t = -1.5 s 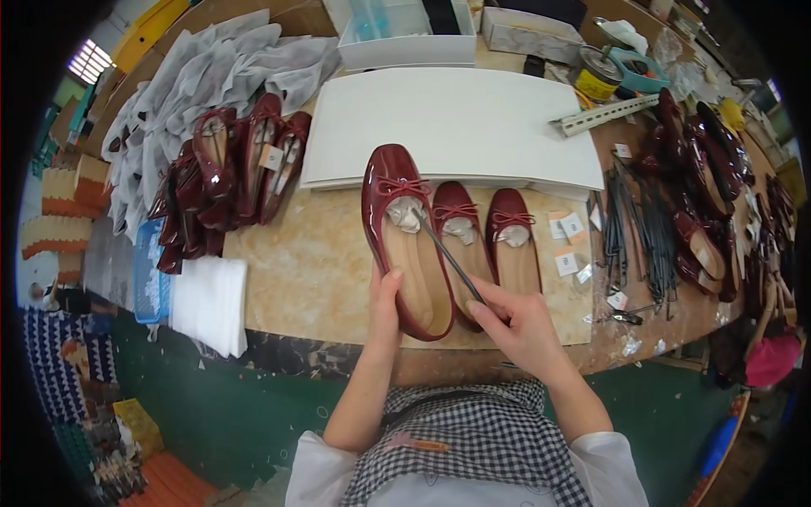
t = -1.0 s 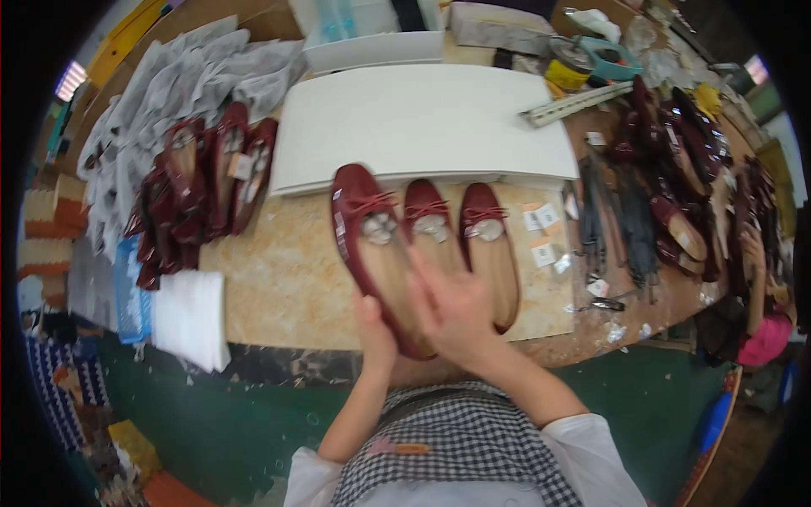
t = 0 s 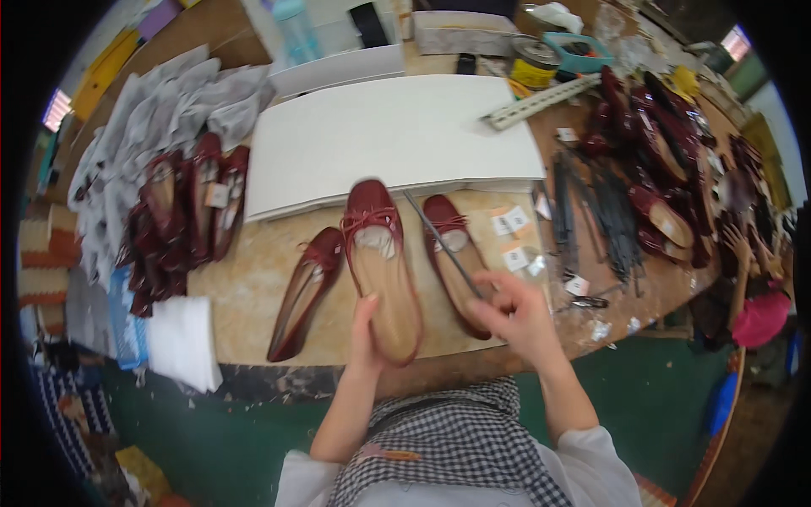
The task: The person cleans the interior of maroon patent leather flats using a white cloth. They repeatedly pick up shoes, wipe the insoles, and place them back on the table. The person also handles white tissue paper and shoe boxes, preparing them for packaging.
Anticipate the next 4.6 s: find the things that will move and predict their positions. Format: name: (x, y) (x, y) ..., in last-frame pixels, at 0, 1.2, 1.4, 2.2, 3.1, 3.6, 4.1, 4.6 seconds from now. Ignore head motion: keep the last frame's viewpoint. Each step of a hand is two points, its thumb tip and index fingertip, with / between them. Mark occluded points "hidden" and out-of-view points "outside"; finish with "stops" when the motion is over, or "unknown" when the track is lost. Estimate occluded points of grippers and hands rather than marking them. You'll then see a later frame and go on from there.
maroon patent flat shoe: (305, 292) (305, 292) (305, 292) (305, 292) (303, 299) (140, 217) hidden hidden
maroon patent flat shoe: (381, 270) (353, 301) (353, 301) (353, 301) (365, 279) (142, 212) hidden hidden
maroon patent flat shoe: (455, 264) (464, 257) (456, 276) (388, 258) (382, 321) (138, 203) hidden hidden
maroon patent flat shoe: hidden hidden hidden hidden hidden hidden (668, 152) (570, 206)
thin black plastic stick: (300, 298) (300, 298) (300, 298) (300, 298) (295, 317) hidden hidden hidden
thin black plastic stick: (446, 248) (348, 307) (348, 307) (348, 307) (360, 288) hidden hidden hidden
thin black plastic stick: hidden (579, 202) (566, 218) (414, 266) (384, 322) hidden hidden hidden
left hand: (368, 295)/(395, 285) (450, 286)/(432, 251) (440, 292)/(446, 271) (386, 289)/(381, 259) (369, 317)/(354, 287) (132, 213)/(125, 207) (150, 155)/(147, 136) (525, 212)/(516, 192)
right hand: (476, 304)/(472, 282) (565, 227)/(574, 233) (569, 230)/(575, 235) (440, 307)/(434, 280) (453, 311)/(440, 286) (487, 287)/(481, 268) (654, 193)/(664, 178) (580, 224)/(571, 200)

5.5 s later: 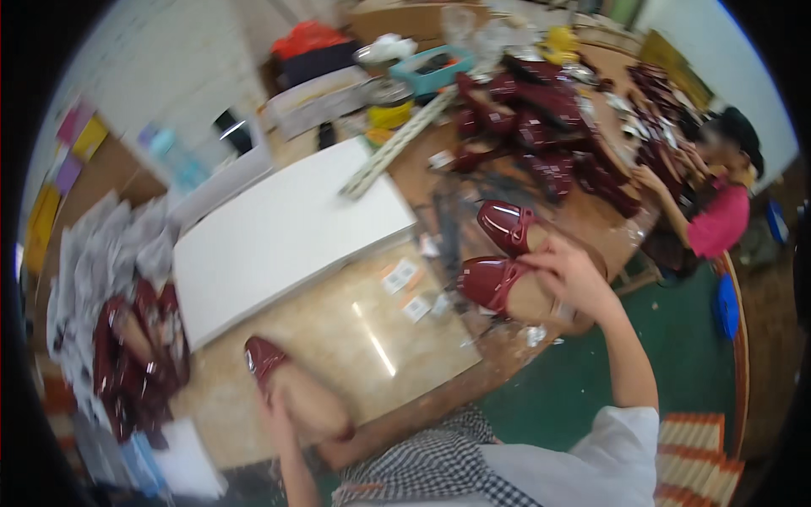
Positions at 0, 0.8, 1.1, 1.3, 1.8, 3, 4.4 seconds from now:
maroon patent flat shoe: (299, 389) (272, 388) stops
maroon patent flat shoe: (522, 292) (330, 367) stops
maroon patent flat shoe: (535, 241) (297, 343) (297, 343) (297, 343) (347, 338) (362, 329) (362, 329)
white tissue paper: hidden (385, 299) (382, 393) (377, 346) (368, 324) (348, 319) (348, 319)
left hand: (279, 393)/(265, 382) (403, 408)/(394, 396) (354, 392)/(340, 377) (335, 342)/(350, 328) (431, 387)/(404, 366) (294, 360)/(284, 346) (393, 403)/(380, 391)
right hand: (545, 271)/(528, 261) (402, 331)/(400, 306) (380, 386)/(365, 354) (388, 361)/(367, 319) (369, 351)/(357, 315) (346, 389)/(309, 342) (404, 325)/(392, 308)

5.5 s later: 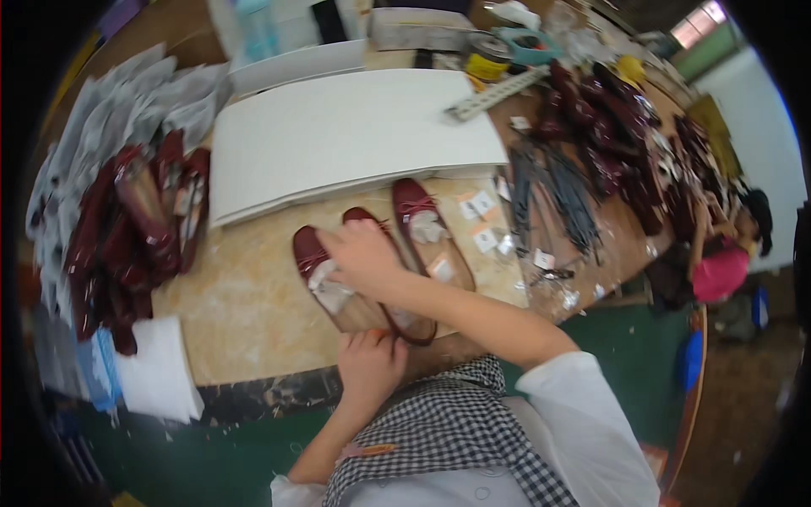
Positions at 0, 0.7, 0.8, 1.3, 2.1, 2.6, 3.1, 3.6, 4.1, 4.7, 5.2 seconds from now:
maroon patent flat shoe: (337, 286) (302, 305) (321, 280) (326, 256) (291, 284) (280, 303) (280, 303) (280, 303) (280, 303) (280, 303) (264, 314)
maroon patent flat shoe: (393, 285) (393, 285) (393, 285) (393, 285) (393, 285) (377, 284) (358, 267) (327, 291) (327, 291) (327, 291) (321, 286)
maroon patent flat shoe: (431, 241) (431, 241) (431, 241) (431, 241) (431, 241) (431, 241) (431, 241) (431, 241) (413, 273) (382, 266) (362, 320)
thin black plastic stick: hidden (538, 198) (499, 191) (358, 252) (304, 290) (273, 314) (273, 314) (273, 314) (273, 314) (273, 314) (263, 321)
thin black plastic stick: hidden hidden hidden hidden (543, 195) (511, 213) (381, 256) (348, 281) (320, 303) (320, 303) (316, 292)
thin black plastic stick: hidden hidden hidden hidden hidden hidden hidden (537, 174) (500, 192) (405, 253) (367, 321)
white tissue paper: (427, 228) (427, 228) (427, 228) (427, 228) (427, 228) (427, 228) (427, 228) (427, 228) (411, 244) (378, 240) (374, 304)
white tissue paper: hidden (380, 255) (380, 255) (380, 255) (380, 255) (370, 250) (351, 237) (337, 250) (323, 263) (323, 263) (318, 270)
white tissue paper: (329, 284) (281, 286) (304, 256) (316, 238) (291, 280) (272, 282) (272, 282) (272, 282) (272, 282) (272, 282) (263, 285)
left hand: (399, 342)/(390, 342) (285, 324)/(301, 296) (298, 307)/(328, 287) (319, 285)/(322, 262) (301, 308)/(279, 289) (339, 292)/(381, 283) (351, 294)/(359, 269) (350, 298)/(323, 273) (388, 287)/(414, 284) (388, 294)/(379, 269) (354, 325)/(329, 293)
right hand: (326, 271)/(323, 238) (529, 211)/(532, 211) (502, 219)/(502, 211) (392, 289)/(381, 273) (531, 214)/(536, 208) (516, 246)/(515, 228) (405, 285)/(395, 257) (522, 195)/(524, 197) (506, 222)/(508, 207) (422, 281)/(416, 256) (481, 267)/(469, 249)

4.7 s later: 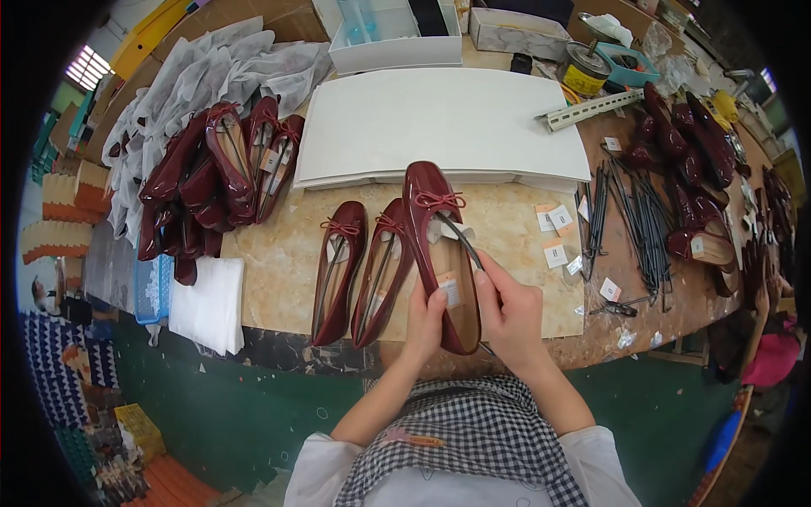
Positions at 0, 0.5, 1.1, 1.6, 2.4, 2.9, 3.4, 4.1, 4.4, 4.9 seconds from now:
maroon patent flat shoe: (338, 273) (322, 276) (172, 107) hidden hidden hidden hidden hidden hidden hidden
maroon patent flat shoe: (383, 273) (384, 265) (181, 105) hidden hidden hidden hidden hidden hidden hidden
maroon patent flat shoe: (442, 257) (413, 305) (190, 102) hidden hidden hidden hidden hidden hidden hidden
maroon patent flat shoe: (701, 247) (701, 247) (699, 246) (699, 245) (445, 245) (363, 287) (379, 273) stops
maroon patent flat shoe: hidden hidden hidden (733, 260) (430, 257) stops
maroon patent flat shoe: hidden hidden hidden (643, 158) (643, 158) (551, 224) (486, 259) (486, 259) (485, 252) (488, 262)
thin black plastic stick: (466, 248) (420, 308) hidden hidden hidden hidden hidden hidden hidden hidden
white tissue paper: (444, 231) (428, 291) hidden hidden hidden hidden hidden hidden hidden hidden
white tissue paper: hidden hidden hidden hidden hidden hidden (437, 124) (465, 293) (499, 300) (483, 262)
left hand: (443, 286)/(443, 261) (406, 309)/(390, 272) (183, 121)/(180, 109) unknown
right hand: (477, 280)/(477, 255) (542, 282)/(535, 260) (543, 303)/(540, 281) (706, 246)/(714, 229) (601, 195)/(606, 177) (563, 291)/(583, 296) (532, 337)/(535, 318) (497, 302)/(509, 253) (517, 283)/(510, 258) (487, 249)/(494, 212)

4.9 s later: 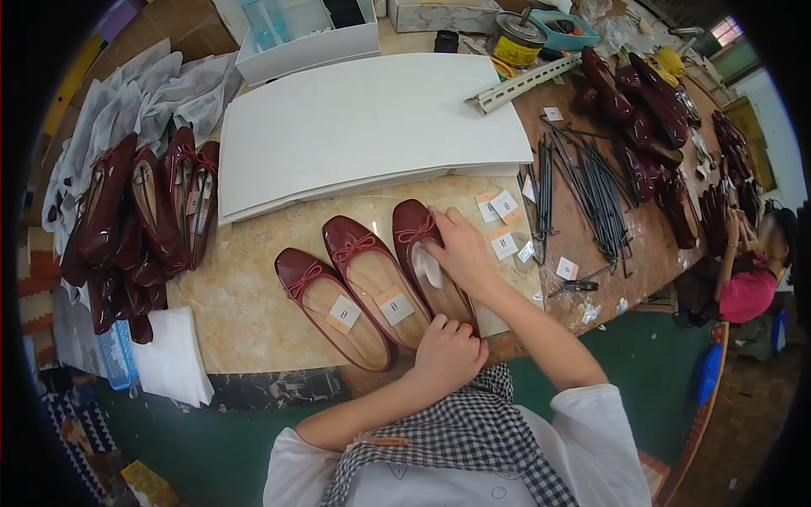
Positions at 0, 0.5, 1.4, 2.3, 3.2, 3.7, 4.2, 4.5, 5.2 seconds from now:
maroon patent flat shoe: (335, 309) (335, 309) (335, 309) (335, 309) (335, 309) (311, 300) (329, 297) (331, 311) (331, 311)
maroon patent flat shoe: (378, 281) (378, 281) (350, 255) (380, 283) stops
white tissue paper: hidden (357, 124) (372, 272) (368, 266) stops
white tissue paper: hidden hidden hidden (346, 129) (446, 295) (343, 269) (329, 293) (315, 295) (315, 295)
left hand: (483, 344)/(464, 348) (347, 133)/(334, 108) (422, 317)/(412, 308) (356, 129)/(340, 104) (442, 352)/(438, 332) (351, 316)/(332, 291) (404, 345)/(378, 322) (327, 369)/(307, 316) (246, 341)/(265, 311)
right hand: (429, 247)/(430, 208) (476, 276)/(474, 243) (407, 268)/(390, 240) (443, 273)/(434, 238) (443, 278)/(425, 253) (348, 280)/(332, 264) (323, 290)/(299, 261) (310, 296)/(293, 270) (510, 263)/(497, 246)

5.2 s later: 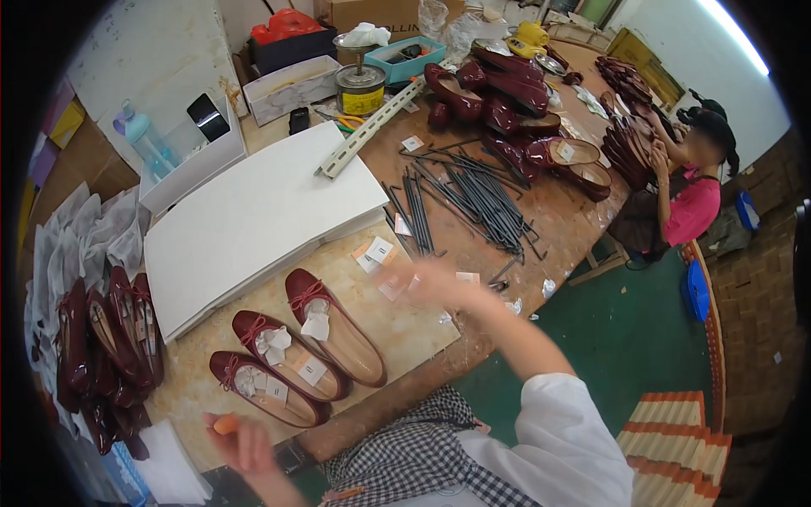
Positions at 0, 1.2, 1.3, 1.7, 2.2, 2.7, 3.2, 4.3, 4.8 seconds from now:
maroon patent flat shoe: (269, 389) (254, 355) (256, 361) (275, 361) (223, 403) stops
maroon patent flat shoe: (291, 356) (291, 356) (291, 356) (291, 356) (292, 347) (254, 351) (265, 357) (243, 397) (243, 397)
maroon patent flat shoe: (335, 327) (335, 327) (335, 327) (335, 327) (335, 327) (335, 327) (335, 327) (264, 340) (276, 358)
thin black plastic stick: hidden (278, 339) (279, 341) (276, 355) (220, 410) stops
thin black plastic stick: hidden hidden hidden hidden (458, 209) (293, 347) (280, 357) (244, 398) (244, 398)
thin black plastic stick: hidden hidden hidden hidden hidden hidden hidden (309, 334) (281, 344)
white tissue paper: (316, 321) (316, 321) (316, 321) (316, 321) (316, 321) (316, 321) (316, 321) (247, 333) (259, 342)
white tissue paper: (272, 343) (272, 343) (272, 343) (272, 343) (277, 336) (237, 342) (250, 344) hidden hidden
white tissue paper: (251, 379) (246, 340) (246, 345) (260, 334) hidden hidden hidden hidden hidden
left hand: (205, 428)/(210, 400) (241, 391)/(257, 353) (245, 398)/(259, 354) (256, 404)/(273, 367) (290, 366)/(266, 346) (253, 373)/(273, 350) (270, 389)/(290, 362) (258, 366)/(271, 343) (279, 378)/(280, 352)
right hand: (399, 301)/(386, 290) (294, 373)/(279, 359) (286, 372)/(272, 356) (278, 388)/(271, 369) (464, 221)/(475, 217) (320, 366)/(308, 349) (279, 376)/(272, 356) (352, 357)/(338, 334) (296, 365)/(287, 344)

